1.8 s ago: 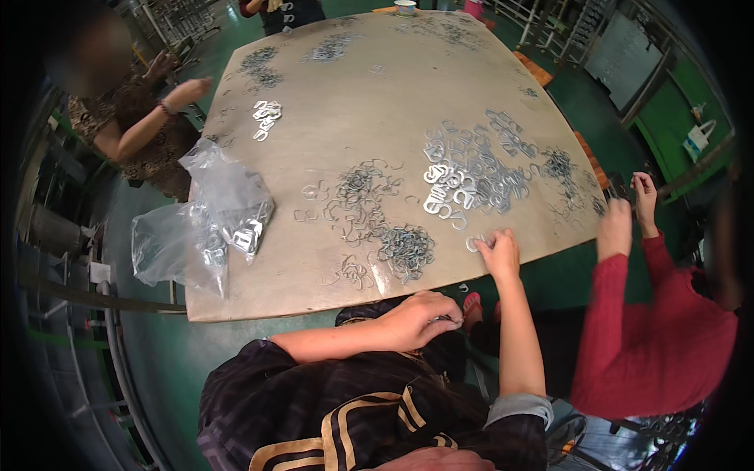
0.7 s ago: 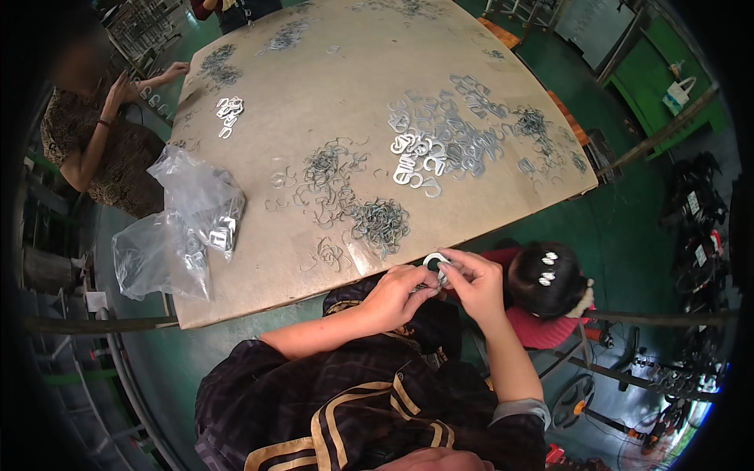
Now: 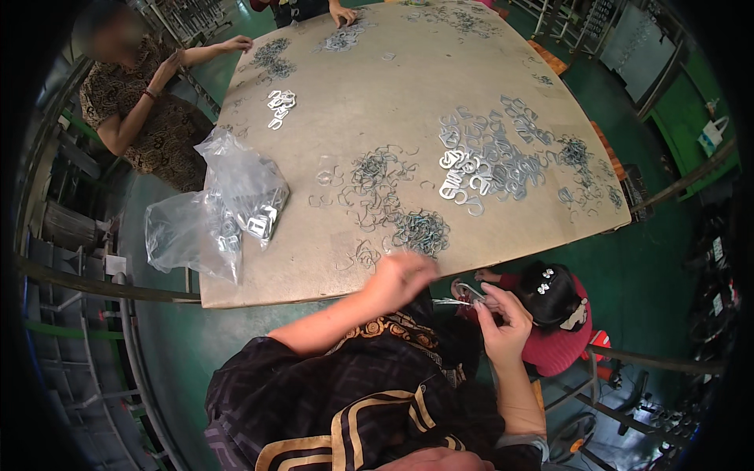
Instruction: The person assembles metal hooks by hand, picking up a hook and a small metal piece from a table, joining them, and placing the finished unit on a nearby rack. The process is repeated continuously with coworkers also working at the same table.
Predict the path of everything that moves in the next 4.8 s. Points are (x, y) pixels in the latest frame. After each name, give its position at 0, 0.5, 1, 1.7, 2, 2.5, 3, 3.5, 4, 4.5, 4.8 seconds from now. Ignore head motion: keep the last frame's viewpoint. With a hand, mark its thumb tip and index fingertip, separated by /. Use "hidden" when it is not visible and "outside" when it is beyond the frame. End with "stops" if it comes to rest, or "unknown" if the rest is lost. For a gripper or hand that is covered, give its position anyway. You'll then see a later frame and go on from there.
chain of linked metal hooks: (462, 297) (465, 289) (467, 290) (493, 272) (525, 337) (627, 469) hidden hidden hidden hidden hidden
left hand: (431, 275)/(434, 270) (358, 222)/(356, 221) (461, 302)/(462, 294) (503, 297)/(514, 283) (494, 236)/(497, 223) (480, 248)/(483, 238) (477, 243)/(480, 235) (474, 240)/(479, 233) (472, 239)/(478, 231) (471, 237)/(479, 228) (467, 235)/(474, 226)
right hand: (478, 304)/(484, 285) (485, 301)/(493, 281) (481, 304)/(496, 280) (519, 323)/(548, 313) (581, 352)/(614, 348) unknown

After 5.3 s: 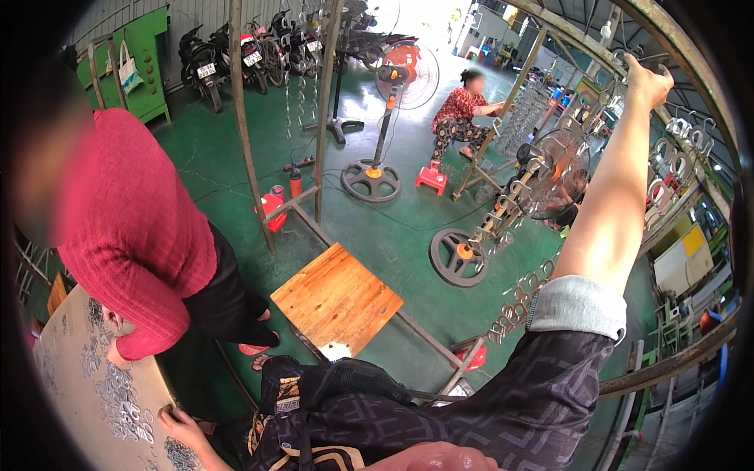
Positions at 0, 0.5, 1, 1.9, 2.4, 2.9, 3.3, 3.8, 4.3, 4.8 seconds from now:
chain of linked metal hooks: (554, 171) (558, 189) (556, 196) (529, 204) stops
flat metal hook: hidden hidden hidden hidden hidden hidden (153, 410) (164, 406) (170, 407) (200, 366)
left hand: (176, 412)/(167, 407) (175, 413)/(167, 407) (175, 411)/(167, 407) (174, 419)/(168, 415) outside (159, 457)/(160, 458) (160, 447)/(162, 448) (160, 454)/(158, 456) (167, 424)/(165, 427) (202, 374)/(198, 376)
right hand: (625, 51)/(661, 70) (636, 59)/(669, 77) (637, 64)/(669, 82) (163, 358)/(153, 347) (214, 427)/(203, 422) (170, 410)/(161, 400) (161, 416)/(148, 402) (171, 416)/(166, 410) (176, 411)/(174, 402) (205, 372)/(208, 362)

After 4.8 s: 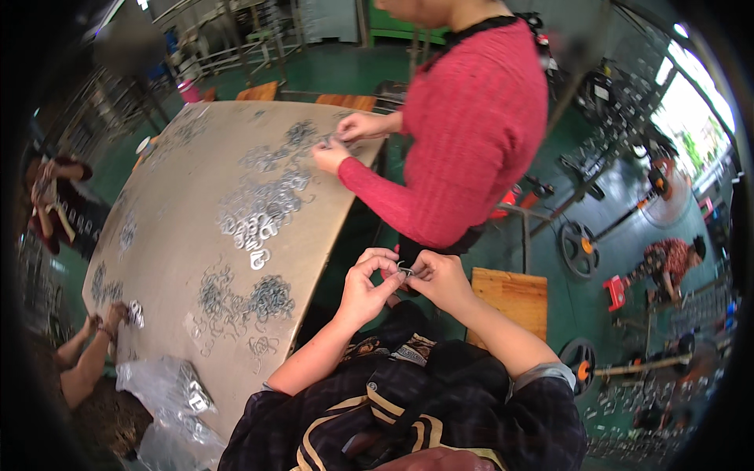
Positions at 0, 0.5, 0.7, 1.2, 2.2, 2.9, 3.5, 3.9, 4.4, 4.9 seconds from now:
chain of linked metal hooks: (630, 406) (630, 406) (630, 406) (664, 393) (666, 376) (670, 375) (666, 385) (662, 384) hidden hidden
flat metal hook: (405, 271) (475, 292) (493, 311) (506, 319) (561, 375) (563, 369) (591, 383) hidden hidden hidden
left hand: (401, 278)/(396, 276) (472, 289)/(470, 287) (490, 305)/(486, 301) (507, 315)/(504, 311) (552, 379)/(554, 374) (545, 380)/(553, 369) (507, 344)/(517, 330) (436, 308)/(441, 292) (370, 325)/(371, 319) (228, 285)/(227, 281)
right hand: (403, 279)/(416, 275) (475, 301)/(483, 300) (557, 340)/(555, 347) (590, 405)/(589, 409) (560, 382)/(562, 380) (561, 379)/(562, 379) (592, 386)/(592, 386) (588, 382)/(598, 393) (433, 298)/(434, 291) (307, 276)/(304, 268)

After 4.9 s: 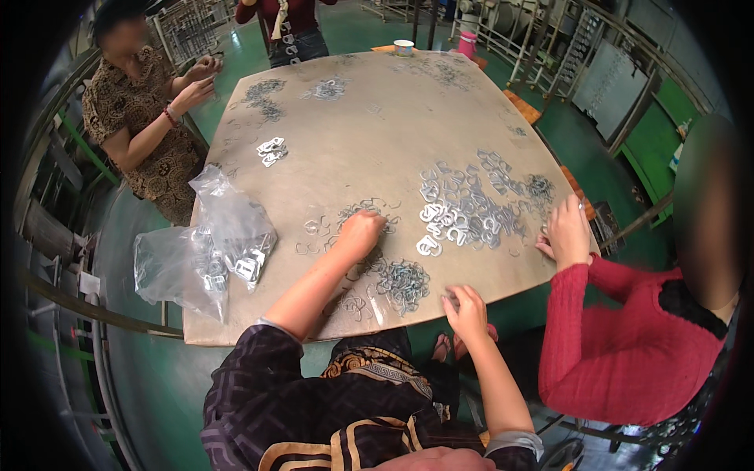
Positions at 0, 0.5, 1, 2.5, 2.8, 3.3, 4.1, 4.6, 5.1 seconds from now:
chain of linked metal hooks: (428, 247) (427, 244) (430, 246) (430, 236) (441, 231) (438, 227) (416, 229) (413, 226) (405, 225)
left hand: (381, 228)/(383, 224) (382, 228)/(379, 226) (409, 255)/(408, 253) (428, 252)/(425, 248) (394, 223)/(395, 217) (370, 211)/(367, 210) (410, 226)/(410, 222) (408, 224)/(411, 221) (401, 222)/(404, 220)
right hand: (445, 299)/(449, 291) (424, 252)/(431, 237) (431, 259)/(439, 239) (437, 246)/(439, 239) (447, 239)/(450, 236) (446, 236)/(449, 231) (420, 238)/(424, 233) (419, 240)/(422, 231) (461, 246)/(469, 240)

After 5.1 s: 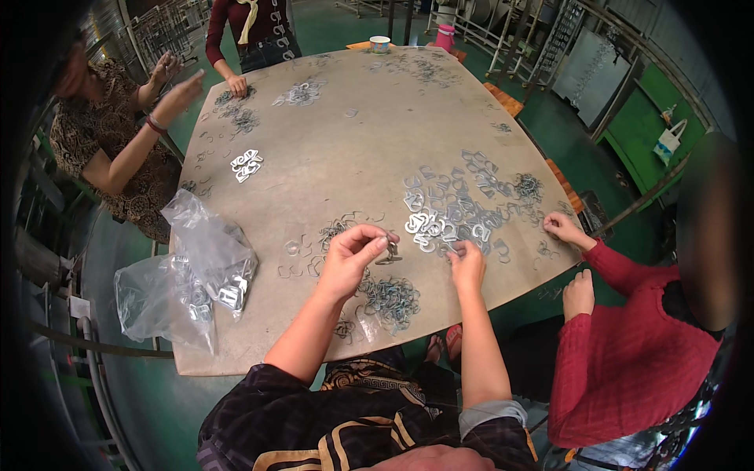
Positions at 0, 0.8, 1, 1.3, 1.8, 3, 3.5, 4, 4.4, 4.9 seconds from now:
chain of linked metal hooks: (390, 250) (451, 256) (462, 248) (465, 243) (451, 249) (465, 327) (461, 350) (461, 355) (448, 360) (446, 353)
left hand: (385, 243)/(387, 240) (392, 226)/(394, 220) (364, 216)/(364, 214) (394, 217)/(392, 215) (454, 242)/(448, 235) (459, 349)/(455, 344) (457, 368)/(455, 361) (430, 234)/(424, 218) (385, 221)/(385, 217) (426, 276)/(427, 273)
right hand: (448, 254)/(457, 247) (464, 242)/(469, 239) (472, 238)/(478, 231) (471, 249)/(480, 226) (456, 254)/(469, 219) (472, 322)/(472, 318) (469, 356)/(469, 354) (473, 358)/(473, 355) (462, 363)/(463, 359) (456, 355)/(458, 353)

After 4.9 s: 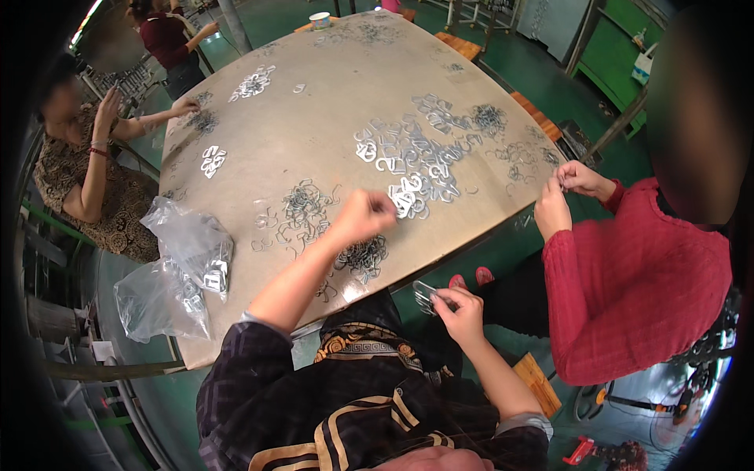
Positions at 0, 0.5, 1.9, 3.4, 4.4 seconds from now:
chain of linked metal hooks: (425, 297) (426, 296) (418, 286) (409, 295) (408, 291)
left hand: (387, 220)/(388, 217) (420, 298)/(419, 291) (415, 304)/(414, 296) (296, 236)/(295, 238) (338, 253)/(335, 252)
right hand: (436, 297)/(438, 295) (433, 295)/(433, 291) (427, 276)/(425, 271) (424, 293)/(425, 288) (417, 297)/(420, 290)

